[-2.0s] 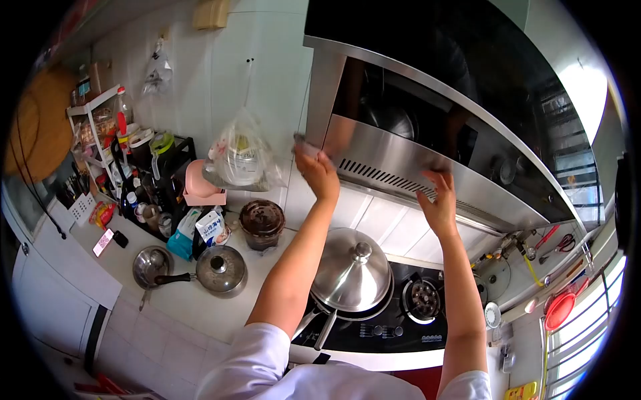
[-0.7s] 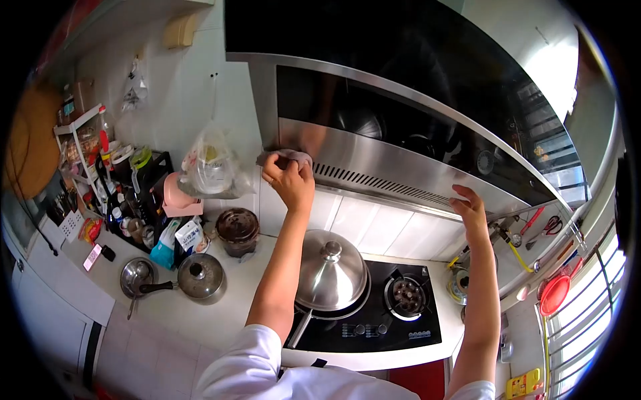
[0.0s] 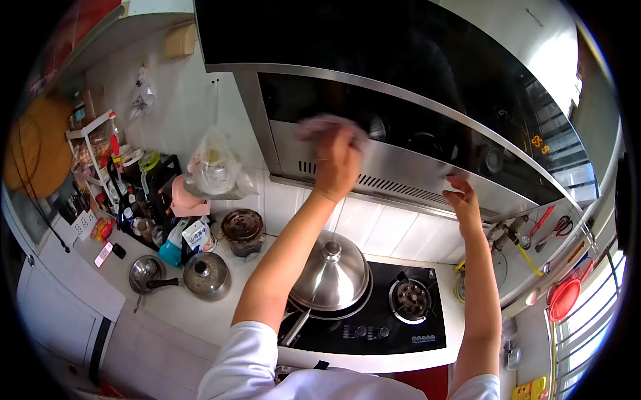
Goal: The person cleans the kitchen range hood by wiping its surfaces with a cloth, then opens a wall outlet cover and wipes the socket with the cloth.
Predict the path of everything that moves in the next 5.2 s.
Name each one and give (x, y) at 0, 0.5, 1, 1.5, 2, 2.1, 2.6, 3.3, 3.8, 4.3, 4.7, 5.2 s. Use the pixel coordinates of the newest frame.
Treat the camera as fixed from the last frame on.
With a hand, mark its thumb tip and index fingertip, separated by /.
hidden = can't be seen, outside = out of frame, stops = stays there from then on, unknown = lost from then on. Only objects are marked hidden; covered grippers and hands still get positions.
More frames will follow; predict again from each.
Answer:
grey-mauve cleaning cloth: (329, 129) (296, 156) (241, 114) (239, 100) (365, 64) (341, 34) (421, 32) (364, 26) (275, 6) (239, 98) (234, 56) (228, 77)
left hand: (352, 147)/(342, 138) (305, 153)/(297, 154) (243, 115)/(244, 111) (241, 104)/(241, 96) (359, 96)/(361, 78) (343, 64)/(335, 40) outside outside/(365, 7) outside (213, 73)/(226, 68) (222, 63)/(230, 39) (224, 90)/(234, 64)
right hand: (445, 194)/(448, 178) (436, 189)/(438, 177) (429, 192)/(430, 179) (462, 82)/(465, 45) (488, 46)/(488, 31) (488, 51)/(490, 32) (490, 54)/(496, 34) (491, 61)/(500, 36) (492, 68)/(504, 38) (477, 45)/(491, 33) outside outside

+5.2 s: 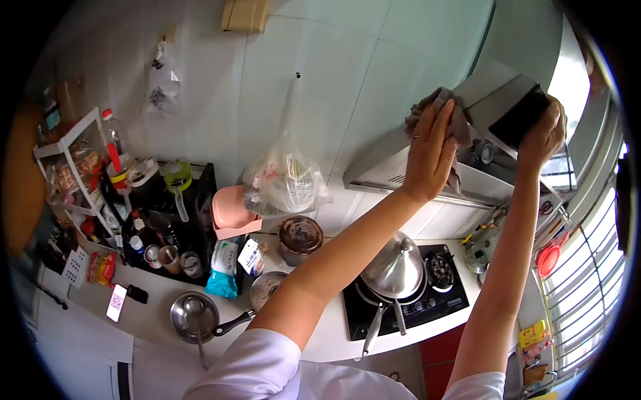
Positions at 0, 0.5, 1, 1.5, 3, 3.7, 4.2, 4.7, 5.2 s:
grey-mauve cleaning cloth: (443, 118) (361, 169) (351, 167) (405, 131) (531, 100) (536, 95) (527, 85) (522, 82) (534, 91)
left hand: (450, 136)/(443, 103) (370, 170)/(360, 155) (358, 161)/(357, 155) (406, 113)/(419, 122) (550, 76)/(544, 84) (554, 171)/(573, 146) unknown
right hand: (553, 105)/(543, 92) (558, 109)/(547, 97) (559, 112)/(552, 97) (556, 108)/(546, 96) (564, 111)/(559, 89) (556, 122)/(558, 91) (545, 89)/(539, 98) (540, 82)/(529, 91) (547, 97)/(537, 95)

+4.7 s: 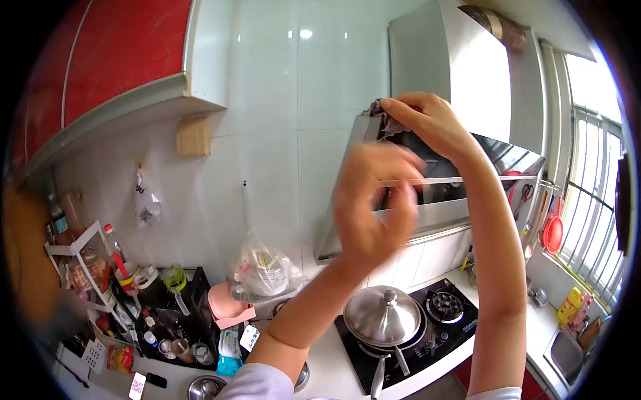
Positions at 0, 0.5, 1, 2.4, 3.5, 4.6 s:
grey-mauve cleaning cloth: (387, 118) (408, 114) (372, 116) (465, 133) (466, 132) (421, 142)
left hand: (419, 189)/(419, 179) (401, 154)/(365, 110) (400, 159)/(363, 113) (405, 144)/(402, 111) (428, 134)/(434, 122) (412, 129)/(417, 117)
right hand: (398, 106)/(403, 118) (419, 111)/(416, 114) (384, 106)/(373, 95) (477, 124)/(473, 130) (474, 128)/(471, 130) (439, 164)/(440, 149)

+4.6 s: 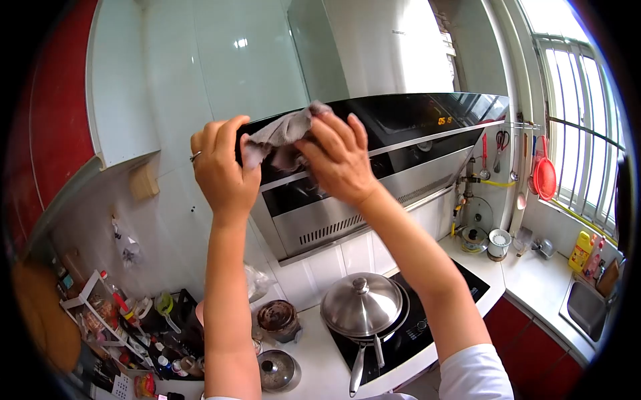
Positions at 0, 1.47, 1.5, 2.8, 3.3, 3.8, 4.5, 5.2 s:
grey-mauve cleaning cloth: (283, 136) (394, 89) (392, 91) (269, 252) (284, 256) (280, 259) (283, 260) (297, 259)
left hand: (243, 135)/(247, 120) (247, 136)/(248, 121) (247, 136)/(248, 121) (237, 162)/(221, 128) (281, 207)/(241, 172) (278, 201)/(241, 173) (277, 200)/(242, 176) (276, 200)/(244, 178)
right hand: (319, 149)/(305, 135) (401, 84)/(395, 84) (398, 86)/(392, 85) (278, 255)/(269, 251) (284, 248)/(287, 248) (277, 252)/(281, 247) (281, 254)/(287, 249) (293, 261)/(305, 251)

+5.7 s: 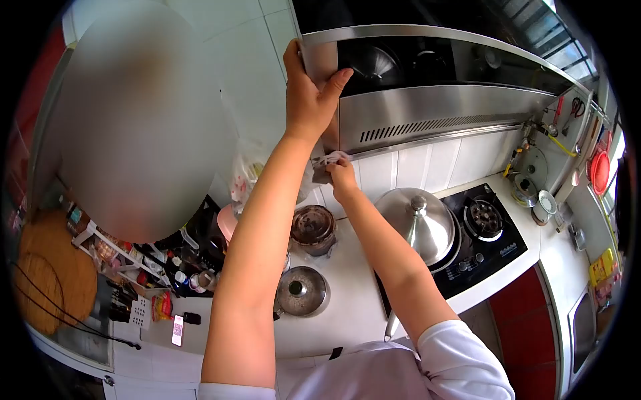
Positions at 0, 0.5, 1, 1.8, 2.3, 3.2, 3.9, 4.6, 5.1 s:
grey-mauve cleaning cloth: (327, 165) (363, 225) (350, 260) (340, 289) (325, 279) (276, 267) (252, 244) (188, 185) (157, 111)
left hand: (355, 72)/(302, 39) (335, 189)/(338, 195) (313, 255)/(312, 248) (329, 285)/(340, 275) (308, 276)/(315, 259) (241, 275)/(248, 274) (235, 238)/(240, 229) (189, 183)/(187, 175) (166, 115)/(156, 112)
right hand: (330, 165)/(332, 159) (376, 209)/(352, 204) (384, 239)/(377, 236) (357, 286)/(346, 260) (355, 272)/(349, 274) (300, 240)/(287, 234) (255, 235)/(248, 226) (241, 182)/(222, 166) (255, 95)/(253, 47)

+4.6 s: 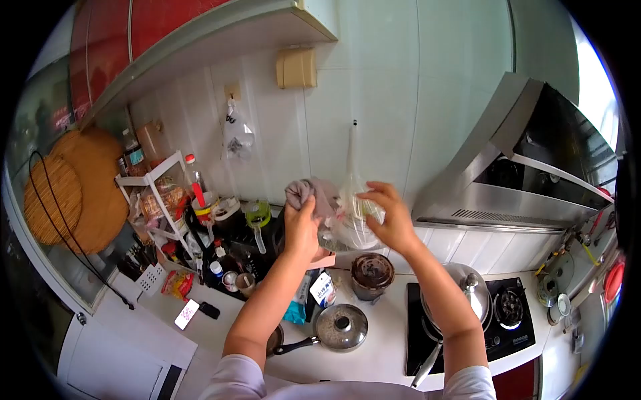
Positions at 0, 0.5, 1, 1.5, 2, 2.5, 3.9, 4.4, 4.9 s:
grey-mauve cleaning cloth: (311, 196) (293, 108) (337, 87) (322, 76) (321, 79) (323, 74) (272, 76) (273, 58) (268, 80)
left hand: (316, 194)/(311, 185) (301, 117)/(292, 109) (335, 98)/(342, 84) (322, 97)/(323, 84) (321, 101)/(321, 90) (322, 92)/(323, 79) (276, 80)/(279, 74) (271, 63)/(270, 53) (265, 82)/(261, 69)
right hand: (369, 216)/(360, 195) (386, 141)/(402, 98) (384, 144)/(401, 99) (386, 145)/(402, 99) (384, 146)/(402, 100) (386, 144)/(401, 100) (383, 146)/(401, 100) stops

